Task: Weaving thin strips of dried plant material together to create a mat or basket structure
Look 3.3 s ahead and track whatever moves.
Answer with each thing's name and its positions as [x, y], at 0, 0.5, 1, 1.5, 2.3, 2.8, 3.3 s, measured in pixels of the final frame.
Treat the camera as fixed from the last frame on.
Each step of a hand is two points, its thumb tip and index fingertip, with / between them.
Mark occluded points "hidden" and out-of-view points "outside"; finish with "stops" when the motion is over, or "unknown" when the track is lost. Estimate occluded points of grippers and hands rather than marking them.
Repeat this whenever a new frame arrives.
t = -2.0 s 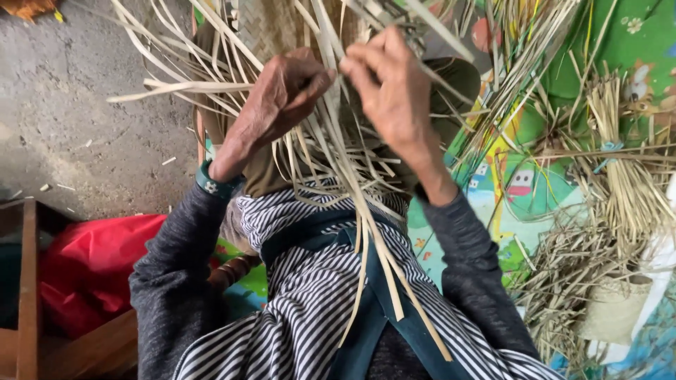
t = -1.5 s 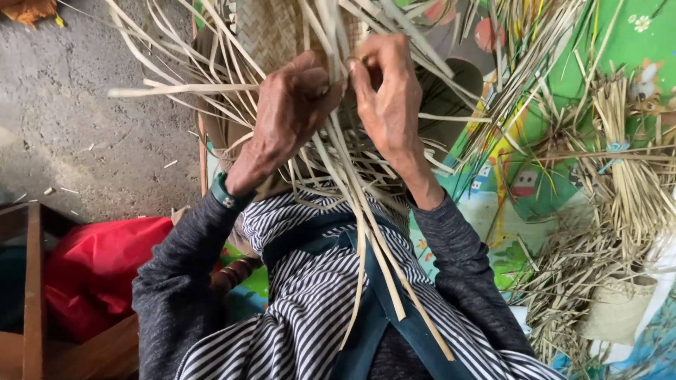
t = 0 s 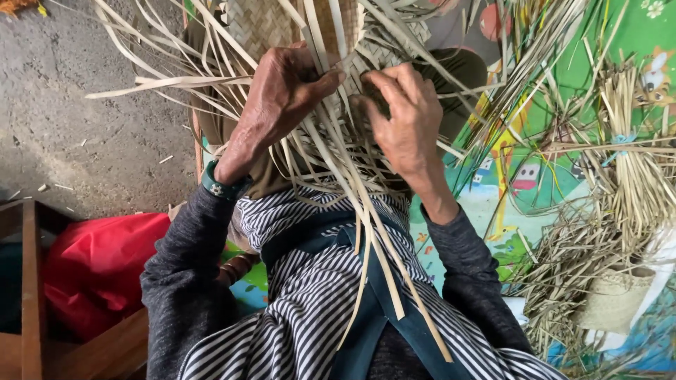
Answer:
partly woven straw basket with loose strips: [317, 53] [314, 54] [310, 51] [315, 54] [318, 52] [344, 33] outside
left hand: [341, 79]/[326, 89] [341, 81]/[323, 91] [348, 91]/[333, 99] [345, 83]/[327, 99] [347, 78]/[334, 97] [371, 32]/[352, 13] outside
right hand: [358, 95]/[369, 74] [360, 99]/[359, 101] outside [367, 102]/[390, 87] [399, 84]/[393, 95] [394, 87]/[385, 106] [415, 62]/[400, 46]

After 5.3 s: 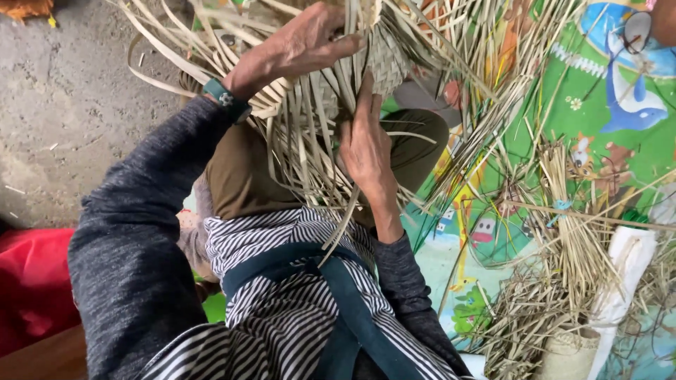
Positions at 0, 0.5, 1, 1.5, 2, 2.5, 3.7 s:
partly woven straw basket with loose strips: [338, 53] [342, 55] [393, 30] [349, 42] [330, 46] [326, 62] [317, 55]
right hand: [351, 126]/[369, 75] [355, 110]/[379, 73] [370, 89]/[422, 58] [321, 132]/[346, 98] [348, 132]/[373, 108] [332, 125]/[369, 106] [377, 121]/[387, 109]

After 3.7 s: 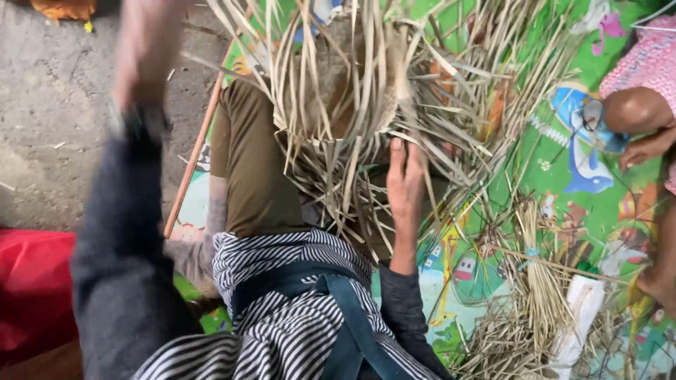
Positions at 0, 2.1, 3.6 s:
partly woven straw basket with loose strips: [343, 84] [370, 70] [369, 77]
left hand: [227, 36]/[172, 52] [387, 90]/[378, 87] [398, 116]/[375, 104]

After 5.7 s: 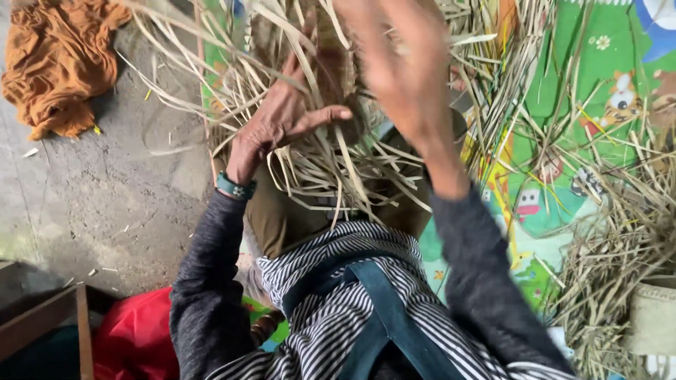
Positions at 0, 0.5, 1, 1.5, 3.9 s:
partly woven straw basket with loose strips: [312, 74] [319, 70] [315, 53] [300, 66] [299, 80]
left hand: [350, 123]/[315, 30] [327, 89]/[303, 93] [319, 69]/[296, 15] [111, 22]/[115, 3] [295, 73]/[288, 89]
right hand: [346, 12]/outside [361, 123]/[361, 99] [332, 102]/[328, 71] [323, 101]/[318, 66] [401, 28]/[395, 39]

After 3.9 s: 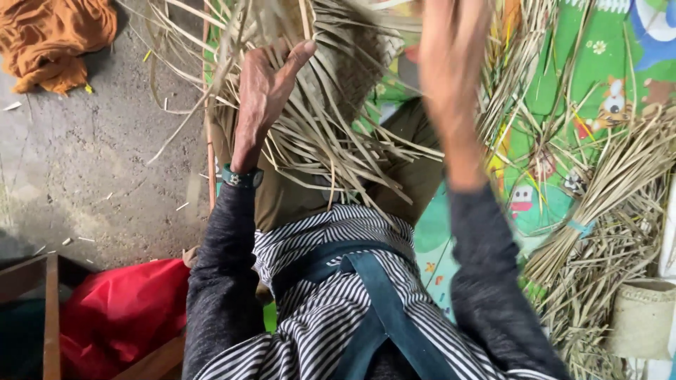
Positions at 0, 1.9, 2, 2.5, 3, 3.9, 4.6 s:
partly woven straw basket with loose strips: [312, 58] [303, 63] [303, 63] [286, 57] [278, 56] [302, 57] [320, 67]
right hand: [425, 7]/[416, 20] [309, 88]/[314, 62] [310, 86]/[316, 59] [307, 65]/[307, 44] [299, 70]/[297, 44] [305, 75]/[298, 59] [318, 67]/[310, 60]

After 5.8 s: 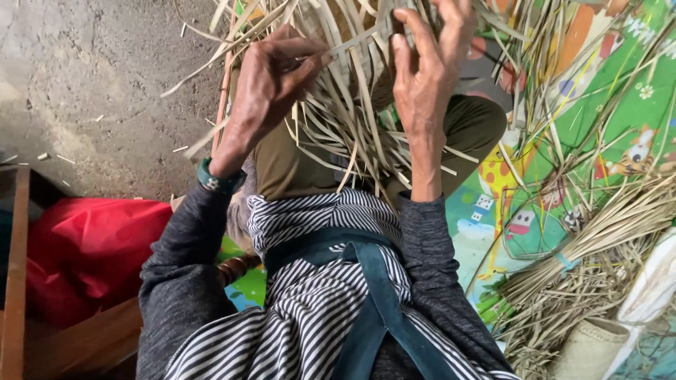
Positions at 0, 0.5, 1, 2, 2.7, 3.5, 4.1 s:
partly woven straw basket with loose strips: [370, 37] [366, 41] [365, 42] [388, 57] [399, 55] [388, 66] [393, 63]
left hand: [325, 63]/[326, 60] [326, 65]/[328, 69] [335, 77]/[333, 80] [349, 70]/[328, 85] [361, 80]/[349, 78] [350, 53]/[329, 67] [354, 50]/[336, 67]
right hand: [395, 32]/[395, 15] [360, 47]/[349, 38] [330, 27]/[331, 24] [600, 245]/[595, 251] [366, 98]/[359, 97] [371, 198]/[366, 200] [428, 207]/[424, 210]

